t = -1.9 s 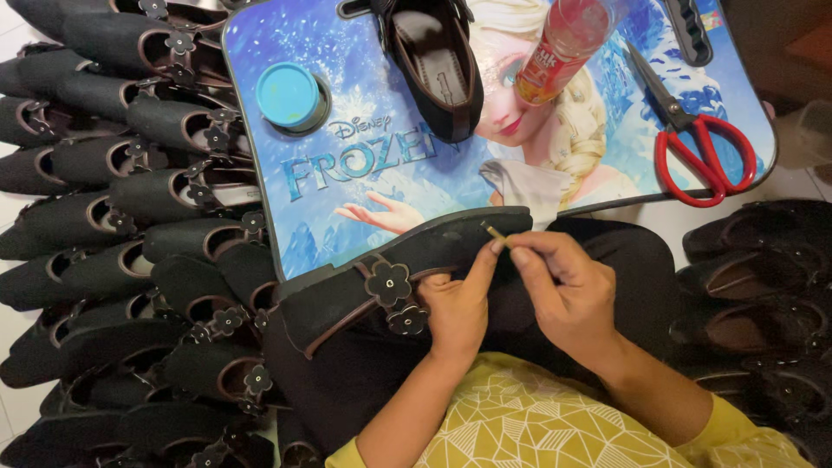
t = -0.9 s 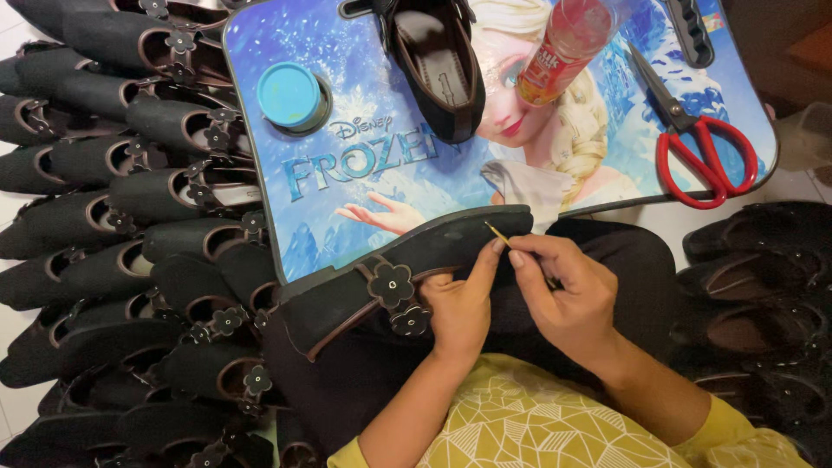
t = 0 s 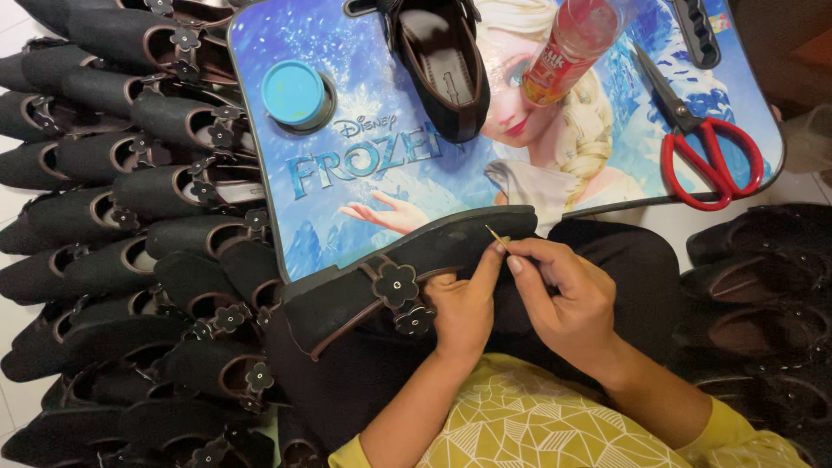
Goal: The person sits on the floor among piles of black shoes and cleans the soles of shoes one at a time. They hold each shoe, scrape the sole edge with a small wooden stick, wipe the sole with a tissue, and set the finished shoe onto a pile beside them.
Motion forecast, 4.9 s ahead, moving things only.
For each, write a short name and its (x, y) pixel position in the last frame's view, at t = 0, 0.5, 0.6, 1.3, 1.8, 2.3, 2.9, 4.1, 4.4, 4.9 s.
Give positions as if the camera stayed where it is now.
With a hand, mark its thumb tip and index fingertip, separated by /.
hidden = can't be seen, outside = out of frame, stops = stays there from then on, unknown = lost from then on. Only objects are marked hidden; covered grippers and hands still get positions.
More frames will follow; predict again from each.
black shoe with flower strap: (402, 272) (401, 271) (401, 271) (394, 259) (389, 252) (388, 225) (412, 239) (380, 227) stops
thin wooden stick: (520, 254) (525, 243) (518, 252) (573, 204) (587, 172) hidden hidden (575, 157) stops
white tissue: (533, 186) (533, 186) (533, 186) (533, 186) (533, 186) (532, 188) (530, 189) (510, 185) (493, 154) (399, 263)
left hand: (499, 248)/(498, 236) (498, 248)/(495, 235) (497, 247)/(498, 236) (494, 236)/(486, 226) (485, 230)/(469, 216) (478, 296)/(434, 231) (290, 267)/(252, 234) (293, 295)/(299, 273) stops
right hand: (514, 256)/(517, 243) (525, 248)/(522, 236) (515, 257)/(515, 243) (563, 203)/(563, 185) (589, 175)/(583, 170) (473, 203)/(487, 156) (556, 185)/(549, 149) (511, 177)/(509, 164) (495, 151)/(495, 140) (410, 248)/(398, 235)

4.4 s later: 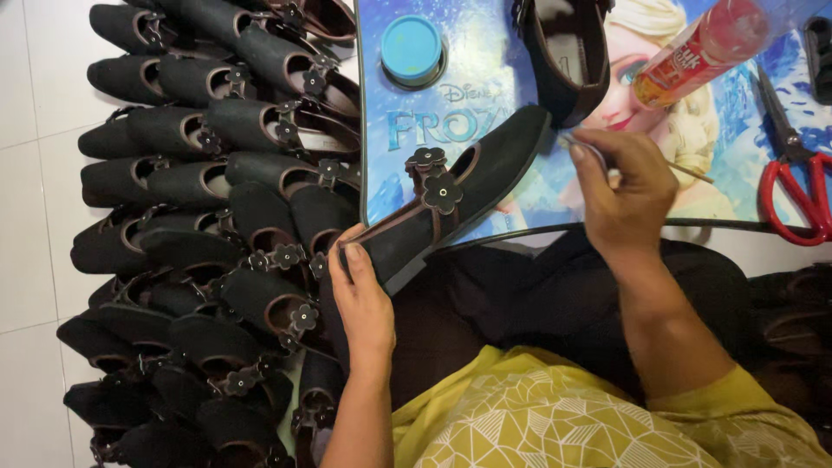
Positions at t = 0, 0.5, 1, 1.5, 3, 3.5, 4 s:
black shoe with flower strap: (445, 202) (448, 201) (455, 205) (475, 237) (503, 297) (538, 327) (542, 351)
white tissue: (582, 149) (482, 230) (503, 248) (580, 213) (661, 264) (718, 345) (685, 409)
left hand: (351, 247)/(361, 231) (356, 245)/(360, 228) (370, 250)/(357, 227) (421, 329)/(374, 270) (430, 337)/(413, 286) (473, 341)/(475, 293) (477, 348)/(486, 312)
right hand: (579, 150)/(583, 138) (482, 223)/(478, 207) (516, 242)/(507, 224) (598, 183)/(594, 176) (671, 257)/(670, 244) (695, 321)/(702, 301) (684, 395)/(676, 389)

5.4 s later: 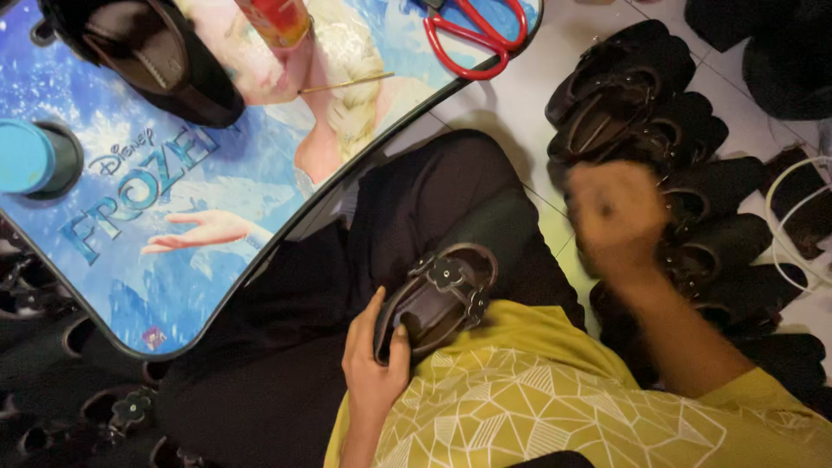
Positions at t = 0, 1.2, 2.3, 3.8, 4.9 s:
black shoe with flower strap: (455, 279) (477, 274) (486, 190) (489, 245) (473, 261)
white tissue: hidden (551, 200) (558, 251) (533, 274) (554, 283)
left hand: (394, 325)/(378, 288) (418, 285)/(461, 296) (455, 209)/(502, 207) (490, 312)/(451, 251) (427, 303)/(438, 277)
right hand: (582, 181)/(581, 176) (531, 196)/(535, 177) (544, 237)/(549, 229) (525, 278)/(520, 264) (534, 268)/(524, 264)

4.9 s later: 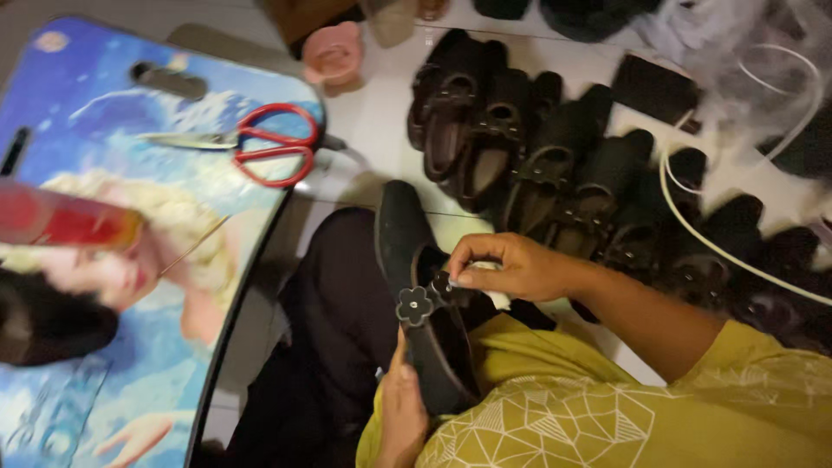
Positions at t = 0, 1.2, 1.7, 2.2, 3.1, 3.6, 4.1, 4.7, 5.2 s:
black shoe with flower strap: (424, 296) outside outside hidden hidden hidden hidden hidden hidden
black shoe with flower strap: (39, 322) (39, 322) (39, 322) (39, 322) (39, 322) (7, 289) (157, 401) (164, 421) (172, 438)
white tissue: (486, 283) outside (763, 426) (555, 326) (21, 89) (65, 135) (272, 79) (136, 97) (185, 239)
plastic bottle with red label: (58, 218) (58, 218) (58, 218) (58, 218) (58, 218) (55, 194) (230, 114) (126, 140) (48, 176)
left hand: (404, 359)/(404, 327) (320, 185)/(297, 182) (305, 193)/(279, 204) (345, 312)/(307, 285) (211, 405)/(175, 405) (175, 270)/(82, 291) outside (98, 429)/(74, 431) (168, 384)/(95, 376)
right hand: (461, 281)/(454, 281) outside outside (536, 330)/(528, 329) outside (22, 156)/outside (227, 29)/(222, 34) (119, 66)/(124, 64) (146, 192)/(133, 182)

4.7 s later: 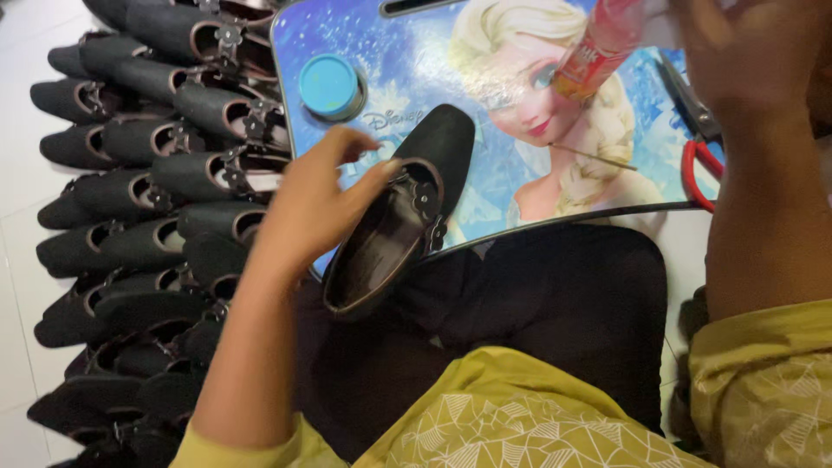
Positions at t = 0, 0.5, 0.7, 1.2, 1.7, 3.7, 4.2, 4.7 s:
black shoe with flower strap: (400, 211) (411, 233) (434, 265) (459, 294) (435, 301) (446, 243) (421, 210) (429, 197)
white tissue: (666, 26) (617, 162) (537, 229) (490, 288) (552, 225) hidden hidden outside
left hand: (386, 171)/(363, 149) (461, 209)/(435, 149) (472, 255)/(440, 199) (487, 268)/(476, 210) (387, 244)/(415, 204) (468, 138)/(467, 134) (446, 85)/(414, 98) (482, 255)/(434, 235)
right hand: (701, 0)/(701, 2) (662, 114)/(663, 98) (549, 197)/(546, 166) (493, 251)/(486, 231) (537, 196)/(535, 192) unknown

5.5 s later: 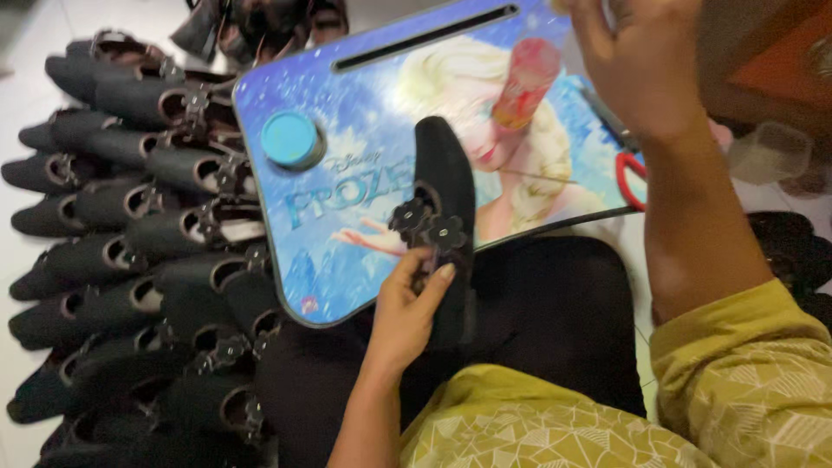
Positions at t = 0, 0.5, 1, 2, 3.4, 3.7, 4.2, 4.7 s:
black shoe with flower strap: (442, 227) (450, 223) (442, 222) (445, 216) (432, 222) (433, 223) (435, 223) (422, 213)
white tissue: (672, 136) (655, 88) hidden hidden (492, 273) (485, 289) (492, 282) hidden
plastic bottle with red label: (530, 72) (615, 53) (595, 62) (538, 89) stops
left hand: (448, 273)/(445, 259) (457, 278)/(459, 260) (453, 263)/(456, 253) (461, 262)/(471, 252) (422, 261)/(434, 244) (427, 259)/(438, 245) (431, 255)/(440, 240) (419, 238)/(429, 219)
right hand: (579, 15)/(580, 2) (701, 19)/(678, 15) unknown

